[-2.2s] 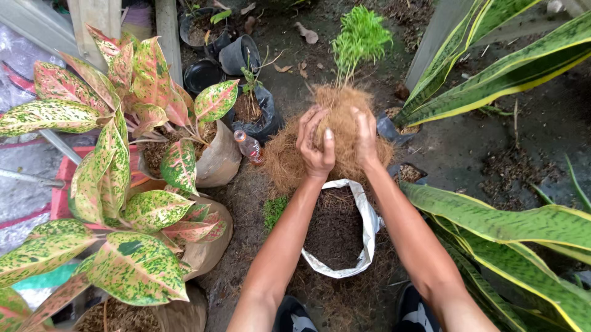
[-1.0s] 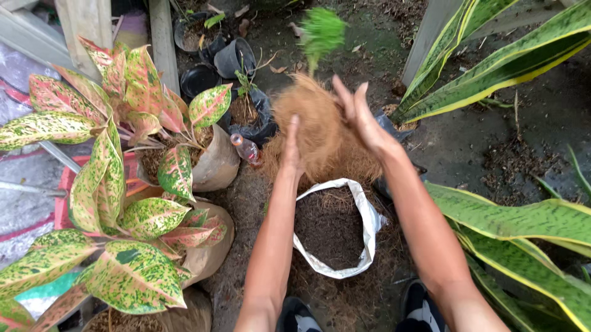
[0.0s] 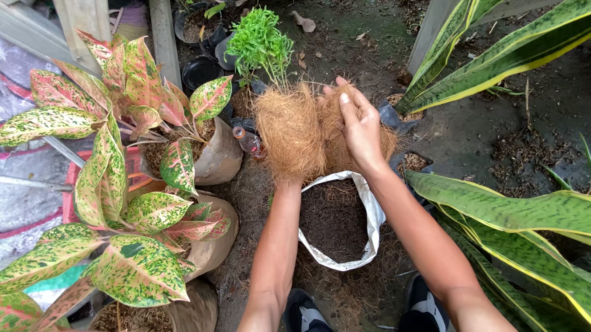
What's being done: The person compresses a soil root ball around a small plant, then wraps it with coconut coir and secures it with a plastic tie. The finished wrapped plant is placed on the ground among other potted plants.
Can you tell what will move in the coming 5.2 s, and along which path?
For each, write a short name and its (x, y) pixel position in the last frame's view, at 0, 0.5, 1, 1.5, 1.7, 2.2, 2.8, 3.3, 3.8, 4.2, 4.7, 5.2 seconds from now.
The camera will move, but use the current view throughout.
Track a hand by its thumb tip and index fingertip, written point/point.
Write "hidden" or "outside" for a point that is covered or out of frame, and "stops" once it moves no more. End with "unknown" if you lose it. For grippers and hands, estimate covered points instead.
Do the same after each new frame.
small green plant with coir-wrapped root ball: (288, 124) (295, 109) (310, 101) (315, 102) (314, 111) (332, 110) (345, 93) (339, 105) (342, 107) (321, 102) (303, 120) (311, 112)
left hand: (279, 125)/(298, 111) (274, 121)/(303, 102) (318, 125)/(305, 104) (303, 116)/(281, 124) (294, 121)/(287, 108) (307, 100)/(292, 102) (347, 121)/(336, 94) (329, 116)/(327, 97) (324, 113)/(326, 88) (322, 111)/(297, 100) (279, 122)/(303, 111) (290, 111)/(307, 100)
right hand: (342, 96)/(335, 81) (290, 137)/(319, 85) (329, 106)/(329, 81) (321, 119)/(321, 115) (331, 129)/(336, 95) (362, 97)/(344, 87) (374, 86)/(346, 85) (366, 94)/(347, 97) (351, 103)/(353, 104) (352, 103)/(351, 82) (366, 83)/(355, 74) (317, 117)/(336, 90)

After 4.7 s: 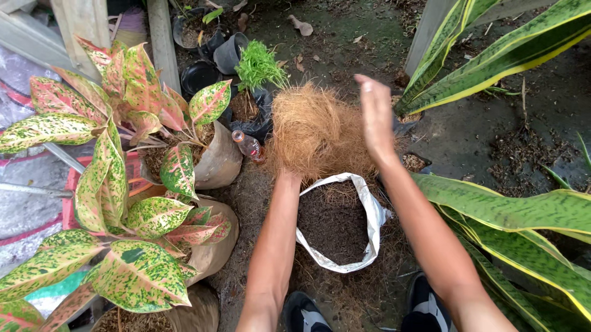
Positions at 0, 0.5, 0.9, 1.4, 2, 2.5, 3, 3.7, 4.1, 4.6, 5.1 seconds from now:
small green plant with coir-wrapped root ball: (303, 122) (310, 114) (317, 110) (323, 106) (322, 114) (333, 118) (339, 131) (354, 139) (348, 133) (343, 125) (346, 127)
left hand: (279, 124)/(302, 113) (290, 112)/(307, 102) (284, 117)/(286, 117) (324, 142)/(298, 116) (348, 142)/(292, 120) (356, 159)/(308, 114) (320, 123)/(316, 100) (335, 121)/(327, 97) (328, 123)/(328, 84) (321, 115)/(326, 106) (338, 113)/(324, 88)
right hand: (365, 85)/(354, 76) (316, 119)/(336, 92) (321, 126)/(347, 89) (328, 120)/(351, 85) (368, 93)/(333, 98) (364, 96)/(341, 95) (364, 106)/(333, 106) (359, 119)/(344, 113) (353, 115)/(335, 116) (363, 106)/(358, 107) (360, 111)/(344, 115)

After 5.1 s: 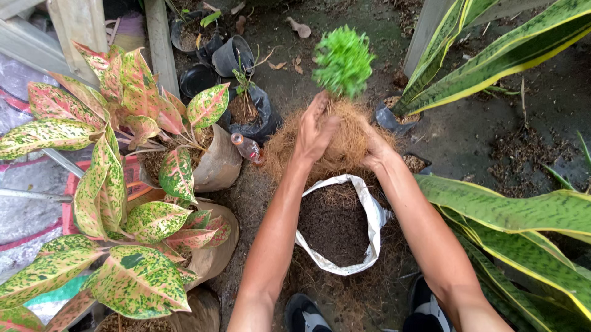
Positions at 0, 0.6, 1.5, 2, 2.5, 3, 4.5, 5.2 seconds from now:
small green plant with coir-wrapped root ball: (344, 127) (358, 108) (481, 212) (414, 249) (404, 257) (433, 280) (361, 278) (363, 284)
gray plastic tie: hidden hidden hidden hidden hidden (373, 200) outside outside
left hand: (335, 114)/(321, 88) (315, 85)/(323, 60) (391, 201)/(381, 198) (435, 252)/(430, 253) (466, 247)/(461, 244) (365, 212)/(369, 212) outside outside
right hand: (358, 111)/(342, 116) (382, 96)/(361, 96) (533, 229)/(479, 195) (450, 259)/(418, 239) (442, 273)/(413, 248) (477, 295)/(436, 261) (395, 283)/(372, 260) (390, 286)/(367, 265)

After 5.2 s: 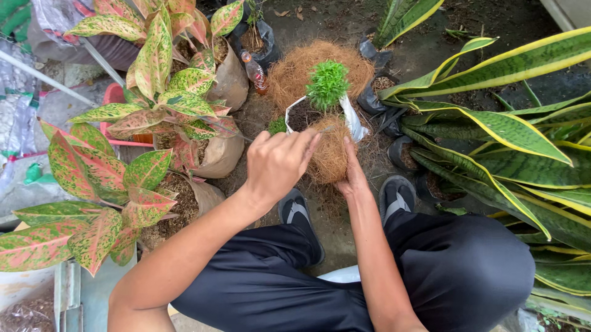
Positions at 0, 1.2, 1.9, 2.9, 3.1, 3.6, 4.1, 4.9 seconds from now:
small green plant with coir-wrapped root ball: (329, 148) (324, 141) (324, 142) (317, 139) (317, 137) (319, 139) (331, 145) (330, 149)
gray plastic tie: (323, 130) (343, 149) (358, 162) (334, 142) (340, 139) (340, 152) (339, 168) (315, 170)
left hand: (316, 140)/(310, 136) (327, 156)/(317, 154) (332, 159)/(309, 167) (318, 144)/(320, 138) (315, 146)/(316, 145) (324, 171)/(324, 167) (325, 187)/(321, 188) (289, 162)/(278, 168)
right hand: (347, 140)/(334, 138) (343, 143)/(327, 146) (343, 145)/(343, 149) (336, 146)/(332, 149) (337, 146)/(331, 147) (342, 144)/(324, 150) (354, 141)/(336, 137) (358, 144)/(328, 137)

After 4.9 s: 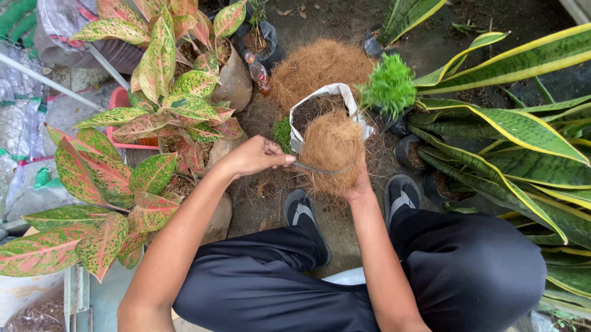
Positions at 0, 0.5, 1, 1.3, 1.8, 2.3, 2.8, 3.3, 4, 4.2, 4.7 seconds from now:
small green plant with coir-wrapped root ball: (333, 148) (313, 180) (306, 172) (324, 158) (350, 141) (362, 133) (332, 143) (322, 165) (303, 182) (310, 175) (323, 126)
gray plastic tie: (319, 169) (317, 170) (316, 171) (331, 154) (346, 149) (345, 155) (332, 169) (323, 173) (310, 180) (311, 175) (330, 136)
left hand: (293, 161)/(281, 167) (291, 143)/(273, 148) (311, 127)/(303, 123) (318, 186)/(315, 180) (310, 206)/(317, 207) (298, 176)/(297, 186) (287, 162)/(283, 170) (281, 163)/(269, 170) (262, 163)/(262, 162) (273, 171)/(272, 174) (316, 157)/(314, 158)
right hand: (362, 141)/(331, 135) (323, 164)/(312, 157) (316, 163)/(334, 153) (336, 148)/(338, 140) (377, 136)/(356, 130) (390, 129)/(359, 122) (359, 136)/(332, 132) (347, 150)/(325, 149) (310, 168)/(330, 152) (314, 161)/(335, 150) (348, 115)/(337, 110)

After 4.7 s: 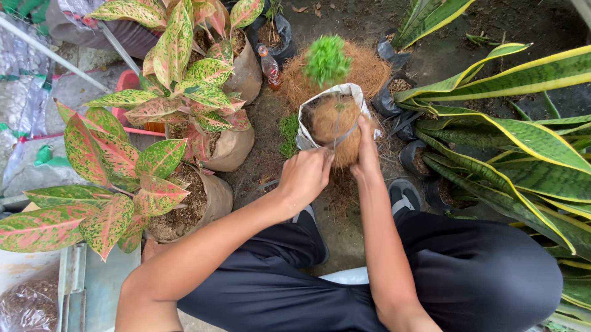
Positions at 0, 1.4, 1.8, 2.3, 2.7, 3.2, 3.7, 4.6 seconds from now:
small green plant with coir-wrapped root ball: (335, 127) (351, 91) (342, 94) (355, 91) (363, 94) (339, 115) (340, 129) (339, 121)
gray plastic tie: (343, 137) (349, 95) (343, 99) (353, 96) (362, 98) (339, 123) (342, 145) (344, 133)
left hand: (329, 157)/(327, 158) (346, 123)/(342, 115) (340, 127)/(331, 112) (344, 129)/(334, 118) (347, 151)/(347, 157) (313, 131)/(307, 129) (295, 122)/(286, 120) (320, 84)/(320, 99)
right hand: (362, 119)/(350, 113) (382, 81)/(346, 78) (378, 80)/(350, 81) (394, 84)/(364, 76) (402, 86)/(363, 83) (368, 97)/(339, 101) (365, 108)/(339, 112) (364, 105)/(348, 106)

